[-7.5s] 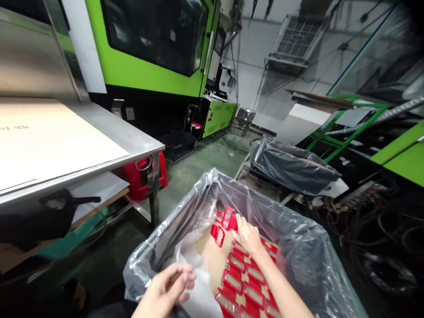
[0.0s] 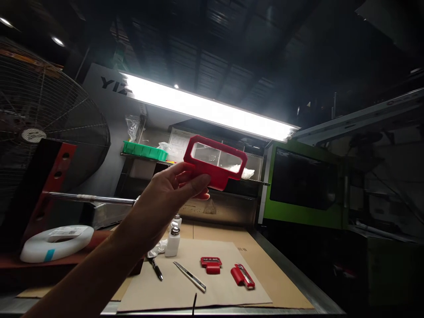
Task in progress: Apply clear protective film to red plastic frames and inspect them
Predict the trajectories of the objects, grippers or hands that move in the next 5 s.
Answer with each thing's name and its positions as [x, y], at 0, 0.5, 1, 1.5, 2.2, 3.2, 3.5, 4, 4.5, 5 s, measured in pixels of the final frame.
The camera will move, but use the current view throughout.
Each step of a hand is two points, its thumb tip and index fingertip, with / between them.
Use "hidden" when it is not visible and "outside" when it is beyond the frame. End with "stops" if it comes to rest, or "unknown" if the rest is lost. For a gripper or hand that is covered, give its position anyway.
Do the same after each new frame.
red plastic frame: [215, 163] [139, 218] [101, 247] [119, 238] [128, 239] stops
slim metal utility knife: [190, 276] [190, 276] [190, 276] [190, 276] [190, 276] [190, 276] [190, 276] [190, 276] [184, 263] [184, 246]

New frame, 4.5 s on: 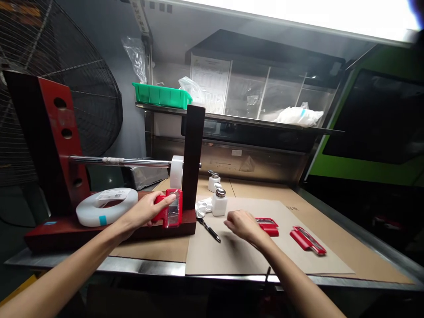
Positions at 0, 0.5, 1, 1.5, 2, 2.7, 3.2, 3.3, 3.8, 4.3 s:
red plastic frame: [171, 208] [171, 208] [168, 210] [167, 211] [161, 224] [171, 217] [162, 202] stops
slim metal utility knife: [240, 228] [240, 214] [196, 188] [189, 191] [236, 237] [245, 238] stops
left hand: [178, 195]/[166, 205] [177, 190]/[165, 204] [174, 191]/[169, 203] [175, 192]/[164, 204] [173, 203]/[155, 217] [165, 215]/[160, 194] [154, 189]/[154, 187] [155, 188]/[155, 186] [155, 190]/[158, 189] [156, 189]/[158, 189]
right hand: [228, 222]/[230, 225] [239, 217]/[237, 215] [201, 188]/[199, 192] [196, 190]/[196, 194] [236, 236]/[241, 236] [181, 224]/[179, 227] [186, 186]/[184, 197] [183, 183]/[183, 195] [178, 190]/[181, 192] [177, 187]/[180, 193]

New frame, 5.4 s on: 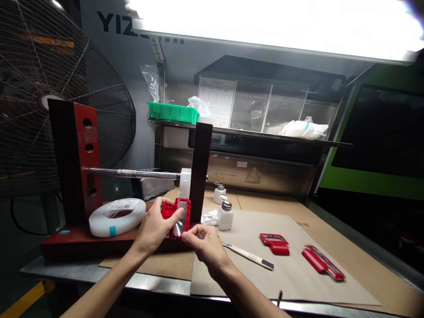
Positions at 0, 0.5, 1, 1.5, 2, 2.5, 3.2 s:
red plastic frame: [178, 217] [178, 217] [177, 218] [178, 219] [178, 221] [175, 223] [171, 242]
slim metal utility knife: [248, 255] [248, 255] [248, 255] [248, 255] [246, 229] [207, 202] [243, 239]
left hand: [183, 208]/[171, 206] [183, 209]/[171, 205] [177, 201]/[171, 206] [183, 208]/[172, 208] [183, 204]/[170, 210] [183, 206]/[168, 211] [174, 213]/[162, 229]
right hand: [182, 235]/[188, 242] [188, 237]/[180, 228] [193, 234]/[182, 210] [231, 227]/[236, 232] [244, 229]/[244, 231] [213, 204]/[215, 207] [246, 239]/[250, 246]

